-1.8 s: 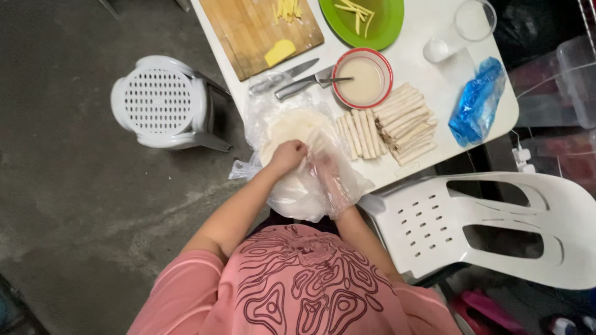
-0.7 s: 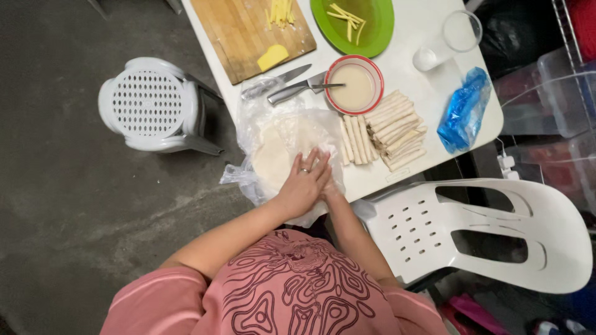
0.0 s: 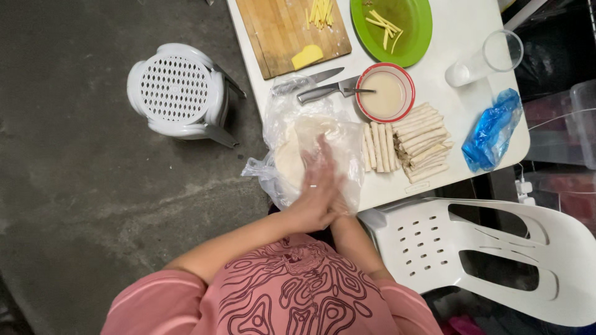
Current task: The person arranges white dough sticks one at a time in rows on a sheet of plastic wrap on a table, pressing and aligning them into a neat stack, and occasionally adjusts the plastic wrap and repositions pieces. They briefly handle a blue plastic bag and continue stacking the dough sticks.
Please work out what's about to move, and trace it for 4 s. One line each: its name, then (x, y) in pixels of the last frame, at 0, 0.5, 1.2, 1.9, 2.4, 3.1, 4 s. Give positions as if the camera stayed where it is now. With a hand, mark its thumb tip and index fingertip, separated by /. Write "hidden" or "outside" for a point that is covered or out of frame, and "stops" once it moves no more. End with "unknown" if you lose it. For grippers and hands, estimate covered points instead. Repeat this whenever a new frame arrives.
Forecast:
left hand: (335, 214)/(340, 177) (309, 188)/(300, 172) (301, 196)/(301, 192) (304, 198)/(306, 193) (305, 202)/(306, 198) (310, 208)/(310, 200) (309, 200)/(330, 186)
right hand: (307, 154)/(320, 136) (306, 179)/(319, 153) (306, 173)/(312, 157) (299, 183)/(306, 156) (300, 177)/(301, 161) (392, 181)/(397, 181) (375, 155)/(387, 144)

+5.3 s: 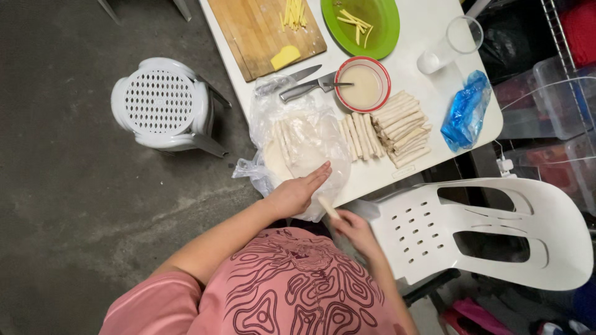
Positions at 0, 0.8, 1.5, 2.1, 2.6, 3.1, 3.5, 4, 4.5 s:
white rolled dough stick: (329, 207) (302, 146) (302, 142) (302, 142) (302, 142) (302, 142) (302, 142) (302, 142) hidden
white rolled dough stick: (371, 135) (371, 135) (371, 135) (371, 135) (371, 135) (373, 133) (373, 136) (366, 200) (335, 179)
left hand: (304, 197)/(329, 170) (309, 206)/(333, 187) (315, 205)/(337, 180) (316, 201)/(337, 172) (318, 198)/(336, 168) (316, 200)/(334, 168) (312, 203)/(332, 173) (311, 197)/(332, 169) (315, 201)/(338, 174)
right hand: (336, 223)/(332, 216) (301, 164)/(301, 146) (314, 179)/(312, 167) (368, 150)/(376, 140) (370, 150)/(373, 145) (363, 152)/(375, 138) (366, 154)/(374, 138) (371, 224)/(369, 210) (334, 175)/(331, 174)

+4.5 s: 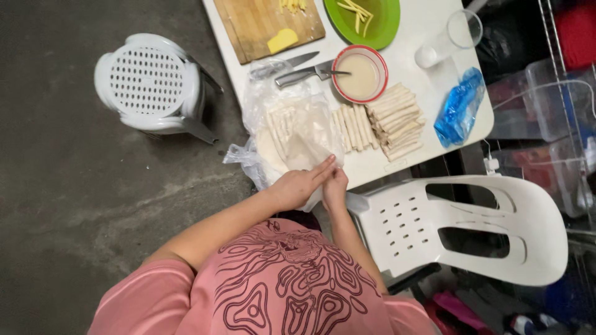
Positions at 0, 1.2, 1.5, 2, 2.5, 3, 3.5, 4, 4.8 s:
white rolled dough stick: (328, 169) (311, 135) (310, 131) (309, 127) (309, 127) (307, 124) (307, 124) (307, 124) hidden
left hand: (306, 190)/(332, 164) (289, 169)/(288, 140) (285, 164)/(281, 137) (288, 156)/(285, 139) (296, 153)/(296, 134) (298, 155)/(299, 135) (325, 168)/(320, 140) (328, 182)/(337, 173) (315, 177)/(326, 168)
right hand: (326, 166)/(323, 164) (309, 151)/(319, 134) (308, 151)/(317, 135) (309, 150)/(316, 134) (308, 151)/(314, 136) (309, 152)/(316, 136) (314, 152)/(316, 134) (314, 147)/(312, 137) (344, 131)/(352, 123)

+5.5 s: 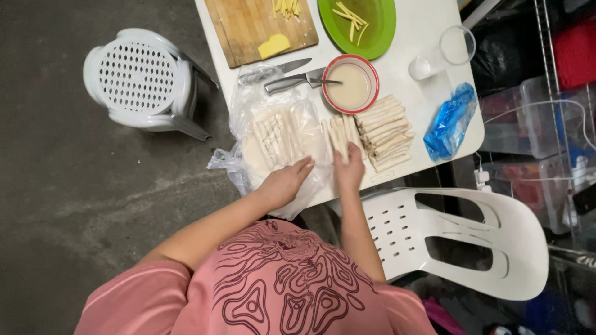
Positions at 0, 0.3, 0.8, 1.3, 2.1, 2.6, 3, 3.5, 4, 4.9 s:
white rolled dough stick: (343, 143) (321, 196) (300, 139) (300, 130) (303, 128) (303, 128) (303, 128) hidden hidden hidden
white rolled dough stick: hidden hidden (336, 138) (336, 138) (336, 138) (336, 138) (337, 137) (346, 161) (328, 163) (312, 134)
left hand: (291, 185)/(311, 163) (303, 180)/(331, 160) (311, 186)/(334, 171) (316, 190)/(337, 175) (303, 210)/(302, 188) (312, 207)/(316, 199) (310, 179)/(323, 164) (305, 178)/(334, 157) (320, 184)/(344, 164) (317, 187)/(339, 180)
right hand: (338, 153)/(349, 145) (329, 207)/(332, 195) (305, 146)/(310, 132) (302, 131)/(309, 115) (313, 150)/(315, 140) (338, 191)/(335, 185) (336, 167)/(336, 154) (352, 177)/(357, 174) (331, 177)/(335, 173) (338, 179)/(340, 175)

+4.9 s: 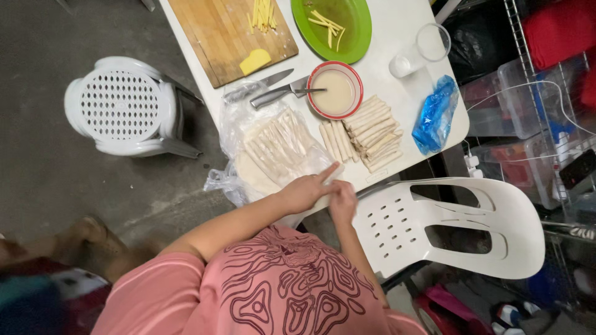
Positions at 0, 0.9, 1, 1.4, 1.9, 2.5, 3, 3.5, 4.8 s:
white rolled dough stick: (332, 141) (332, 141) (332, 141) (332, 141) (333, 140) (346, 154) (328, 195) (275, 158) (272, 155)
left hand: (314, 195)/(335, 185) (304, 200)/(309, 186) (303, 199)/(310, 184) (300, 201)/(308, 185) (298, 205)/(308, 188) (294, 206)/(304, 186) (296, 211)/(314, 179) (306, 205)/(321, 177) (302, 209)/(317, 181)
right hand: (334, 184)/(335, 179) (343, 156)/(350, 153) (345, 161)/(352, 156) (336, 168)/(338, 159) (337, 166)/(338, 155) (350, 163)/(357, 159) (327, 199)/(332, 194) (282, 165)/(284, 154) (282, 174)/(278, 160)

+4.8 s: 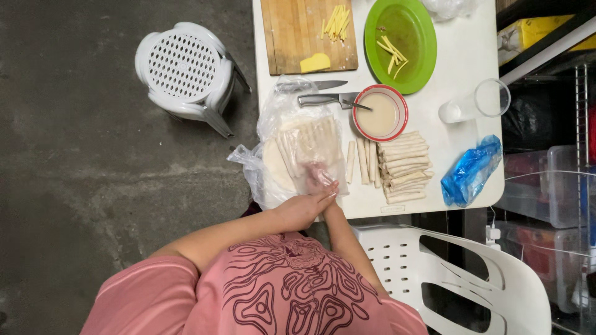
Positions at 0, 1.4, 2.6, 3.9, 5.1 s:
clear plastic bag: (313, 156) (312, 160) (311, 160) (333, 165) (186, 150)
left hand: (311, 212)/(335, 190) (296, 192)/(313, 173) (290, 163)/(284, 165) (343, 155)/(329, 159) (167, 150)/(192, 145)
right hand: (302, 175)/(303, 160) (345, 193)/(363, 176) (334, 159)/(340, 160) (350, 151)/(330, 145) (233, 129)/(194, 117)

